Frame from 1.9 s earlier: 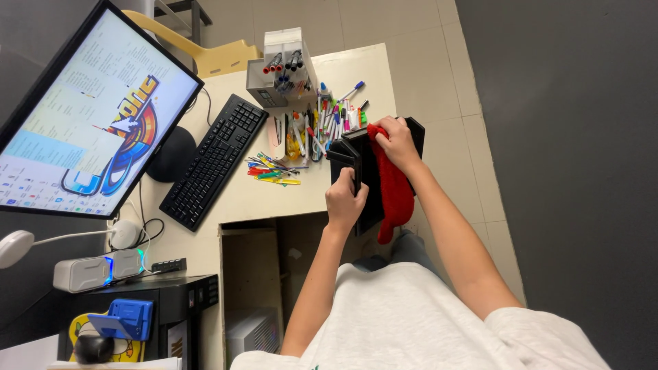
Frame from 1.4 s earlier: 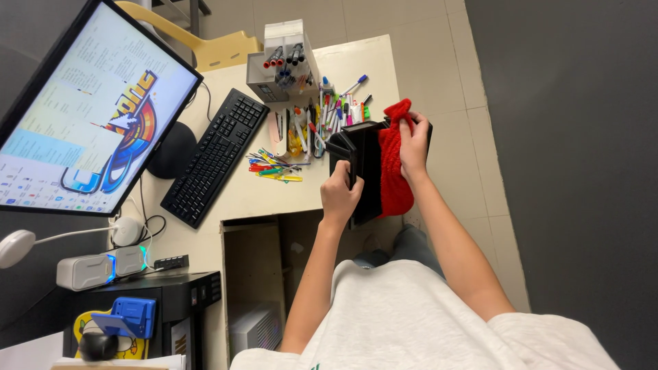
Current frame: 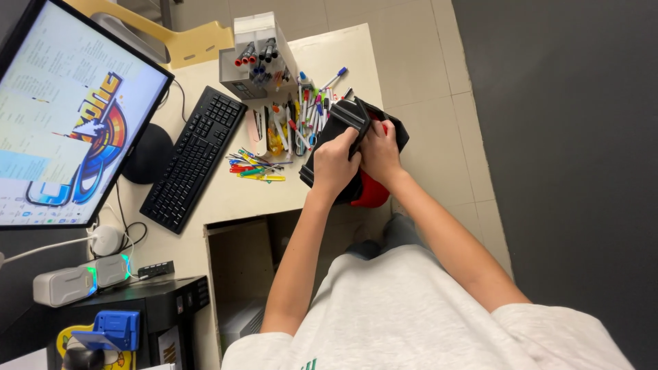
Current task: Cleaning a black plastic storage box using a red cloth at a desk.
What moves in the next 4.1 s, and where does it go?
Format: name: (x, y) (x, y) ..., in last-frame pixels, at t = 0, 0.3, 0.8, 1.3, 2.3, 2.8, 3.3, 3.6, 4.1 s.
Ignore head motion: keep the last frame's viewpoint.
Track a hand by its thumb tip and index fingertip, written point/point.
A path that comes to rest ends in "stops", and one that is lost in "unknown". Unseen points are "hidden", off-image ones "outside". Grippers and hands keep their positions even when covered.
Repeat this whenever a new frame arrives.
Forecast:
black plastic storage box: (355, 149) (357, 140) (353, 145) (345, 136) (345, 144) (345, 135) (345, 141) (349, 137) (350, 135)
red cloth: (372, 189) (371, 192) (370, 189) (348, 178) (371, 165) (358, 178) (364, 191) (368, 188) (372, 186)
left hand: (357, 152)/(355, 136) (358, 146)/(357, 133) (346, 151)/(338, 138) (320, 140)/(309, 133) (333, 144)/(321, 137) (327, 139)/(316, 132) (333, 140)/(322, 130) (349, 134)/(339, 122) (348, 132)/(340, 121)
right hand: (359, 147)/(358, 127) (362, 145)/(362, 126) (357, 144)/(357, 126) (338, 172)/(333, 169) (340, 150)/(340, 132) (339, 166)/(330, 150) (340, 156)/(337, 139) (353, 141)/(356, 115) (351, 134)/(350, 116)

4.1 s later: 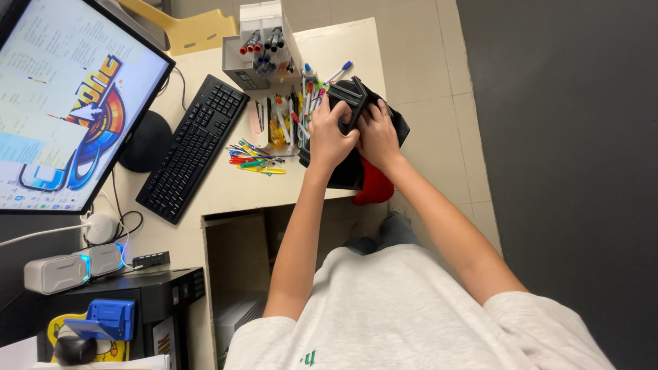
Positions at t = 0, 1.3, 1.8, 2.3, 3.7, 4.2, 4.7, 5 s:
black plastic storage box: (354, 134) (356, 134) (357, 133) (357, 135) (364, 135) (358, 142) (371, 154) (365, 144)
red cloth: (374, 185) (373, 184) (375, 186) (375, 187) (381, 177) (381, 183) (372, 194) (374, 202)
left hand: (352, 130)/(344, 120) (355, 132)/(347, 121) (351, 130)/(343, 121) (348, 131)/(338, 122) (346, 134)/(335, 125) (328, 145)/(316, 139) (330, 171)/(318, 170) (326, 173)/(315, 172)
right hand: (355, 132)/(354, 114) (359, 133)/(359, 113) (354, 139)/(354, 124) (355, 137)/(354, 119) (340, 169)/(338, 161) (328, 181)/(329, 179) (331, 193)/(332, 185) (358, 193)/(359, 187)

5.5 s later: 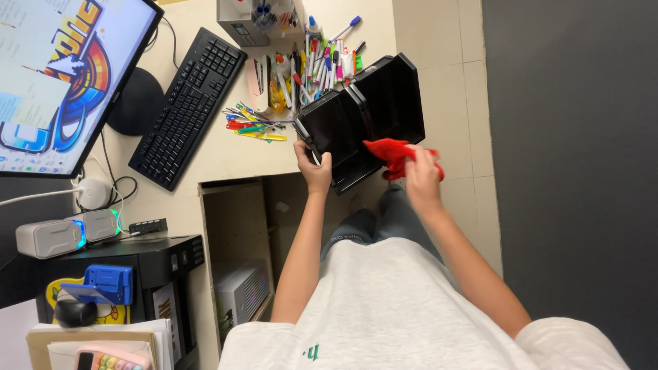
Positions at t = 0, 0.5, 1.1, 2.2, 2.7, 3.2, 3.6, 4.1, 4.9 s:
black plastic storage box: (362, 121) (372, 121) (372, 125) (376, 126) (373, 120) (372, 116) (371, 116) (375, 123) (383, 112)
red cloth: (399, 158) (376, 168) (371, 164) (381, 171) (380, 165) (377, 167) (364, 185) (349, 188) (358, 171)
left hand: (325, 153)/(312, 149) (332, 160)/(321, 157) (332, 161)/(318, 151) (333, 162)/(315, 141) (331, 160)/(313, 144) (331, 156)/(315, 142) (329, 153)/(313, 140) (326, 140)/(310, 130) (317, 141)/(325, 132)
right hand: (410, 159)/(405, 147) (351, 170)/(357, 156) (372, 180)/(374, 170) (360, 171)/(363, 169) (348, 173)/(344, 159) (351, 178)/(347, 168) (348, 178)/(347, 172) (337, 161)/(334, 159) (331, 169)/(352, 162)

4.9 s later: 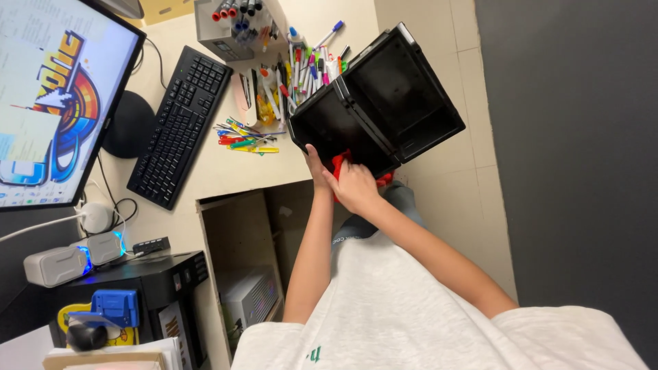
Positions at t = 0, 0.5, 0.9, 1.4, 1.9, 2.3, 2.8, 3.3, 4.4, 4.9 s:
black plastic storage box: (373, 111) (364, 101) (369, 98) (371, 97) (375, 90) (375, 94) (394, 113) (395, 108) (337, 122) (347, 146)
red cloth: (353, 173) (344, 180) (353, 178) (351, 175) (361, 175) (354, 178) (354, 199) (353, 193) (364, 146) (355, 116)
left hand: (309, 147)/(317, 136) (296, 149)/(315, 136) (301, 142)/(326, 141) (306, 141)/(321, 134) (300, 147)/(328, 134) (297, 151)/(328, 132) (320, 143)/(329, 130) (320, 140)/(332, 128) (316, 113)/(278, 108) (325, 124)/(287, 102)
right hand: (324, 174)/(346, 164) (318, 165)/(340, 156) (315, 155)/(325, 144) (318, 157)/(325, 138) (309, 155)/(318, 131) (304, 160)/(313, 135) (314, 155)/(309, 127) (321, 143)/(321, 122) (379, 86)/(375, 76) (311, 83)/(289, 52)

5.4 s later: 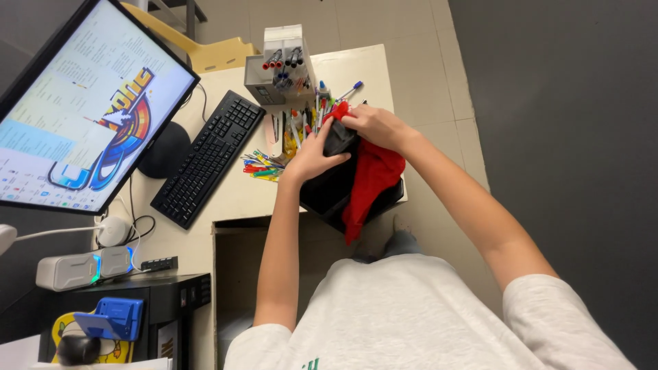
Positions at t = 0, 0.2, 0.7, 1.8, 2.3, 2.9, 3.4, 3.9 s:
black plastic storage box: (344, 175) (343, 167) (337, 119) (304, 111) (306, 105) (321, 111) (322, 102) (327, 111)
red cloth: (370, 173) (369, 172) (346, 151) (317, 150) (332, 148) (347, 147) (440, 109) (377, 132)
left hand: (348, 160)/(328, 118) (355, 146)/(337, 109) (383, 204)/(377, 191) (324, 158)/(315, 150) (326, 157)/(323, 159) (332, 155)/(328, 144) (323, 147)/(325, 138) (323, 161)/(325, 157)
right hand: (356, 128)/(350, 125) (374, 121)/(370, 115) (399, 126)/(410, 131) (386, 168)/(386, 158) (398, 142)/(400, 122) (373, 143)/(374, 125) (432, 117)/(432, 98) (349, 160)/(346, 157)

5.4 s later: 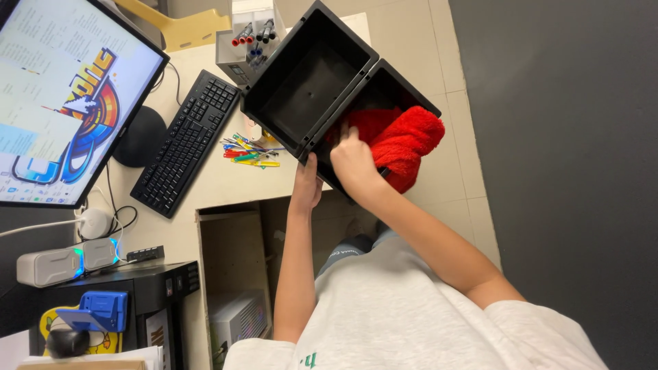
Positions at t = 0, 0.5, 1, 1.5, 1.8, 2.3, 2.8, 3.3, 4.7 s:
black plastic storage box: (339, 103) (337, 102) (348, 111) (350, 112) (359, 115) (364, 107) (351, 106) (363, 106) (358, 124)
red cloth: (396, 142) (386, 141) (398, 165) (368, 174) (377, 178) (402, 163) (393, 171) (400, 166) (379, 180)
left hand: (311, 154)/(310, 142) (308, 156)/(308, 143) (315, 161)/(311, 150) (308, 157)/(307, 145) (320, 155)/(323, 145) (328, 147)/(329, 134) (319, 147)/(319, 136) (327, 145)/(331, 135) (335, 156)/(331, 149)
right hand: (346, 158)/(346, 151) (342, 169)/(324, 161) (389, 132)/(379, 128) (333, 184)/(323, 181) (349, 186)/(348, 178) (363, 156)/(357, 146) (383, 162)/(378, 158) (348, 174)/(340, 169) (359, 176)/(357, 171)

